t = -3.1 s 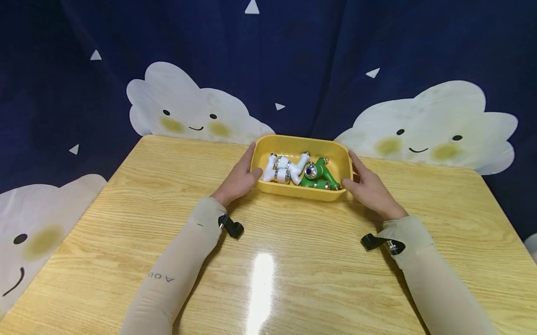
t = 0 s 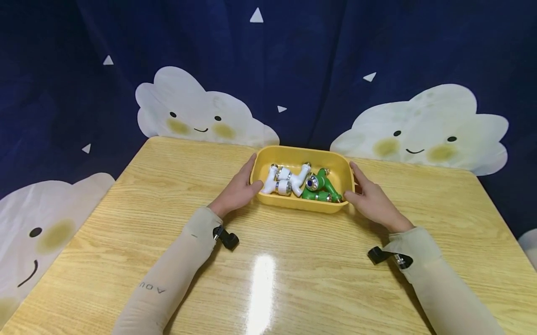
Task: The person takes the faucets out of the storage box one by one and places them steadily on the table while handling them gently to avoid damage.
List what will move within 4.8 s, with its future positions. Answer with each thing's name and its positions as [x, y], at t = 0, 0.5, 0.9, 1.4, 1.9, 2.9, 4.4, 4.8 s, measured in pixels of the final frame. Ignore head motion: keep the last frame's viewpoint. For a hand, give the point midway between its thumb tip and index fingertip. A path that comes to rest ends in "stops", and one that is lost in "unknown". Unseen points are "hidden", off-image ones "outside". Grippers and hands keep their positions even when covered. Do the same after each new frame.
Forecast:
yellow plastic storage box: [303, 180] [303, 179] [302, 182] [302, 183] [301, 184] [294, 188] [288, 191] [288, 191]
left hand: [260, 166] [260, 166] [260, 169] [259, 171] [259, 172] [252, 176] [246, 171] [250, 164]
right hand: [350, 175] [350, 175] [350, 178] [350, 180] [351, 181] [345, 186] [339, 188] [338, 188]

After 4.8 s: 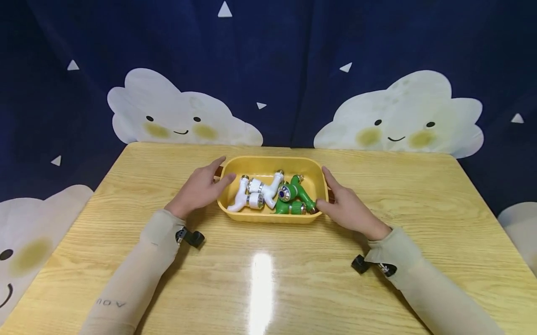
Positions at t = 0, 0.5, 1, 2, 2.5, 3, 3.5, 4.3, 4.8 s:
left hand: [233, 165] [234, 168] [236, 168] [232, 179] stops

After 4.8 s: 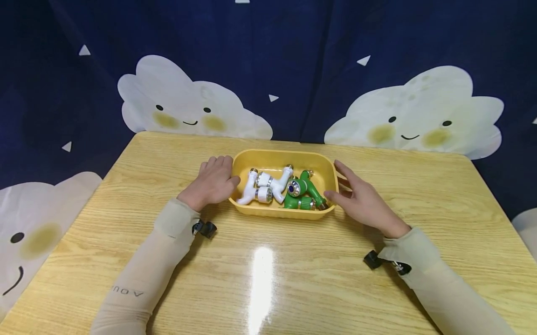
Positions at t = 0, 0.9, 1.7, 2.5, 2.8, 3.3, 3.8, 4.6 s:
right hand: [332, 176] [334, 175] [332, 174] [330, 172] [323, 172] [314, 172] [311, 172] [306, 175]

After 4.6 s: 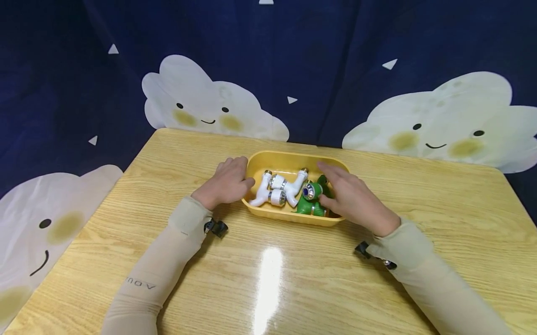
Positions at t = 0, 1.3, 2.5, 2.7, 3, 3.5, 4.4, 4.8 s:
right hand: [321, 180] [323, 190] [325, 194] [325, 194] [325, 193] [325, 194] [324, 192] [321, 190]

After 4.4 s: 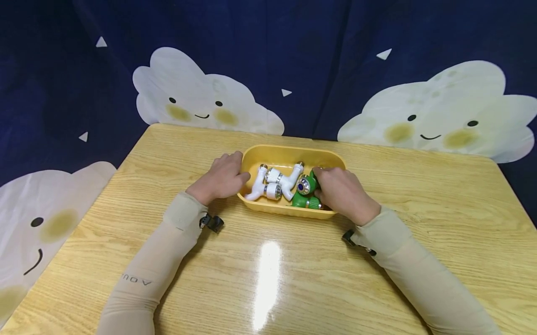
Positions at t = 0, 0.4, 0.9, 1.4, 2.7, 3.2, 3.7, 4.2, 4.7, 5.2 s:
right hand: [319, 186] [317, 184] [315, 181] [314, 179] [314, 175] [314, 174] [315, 173] [318, 171] stops

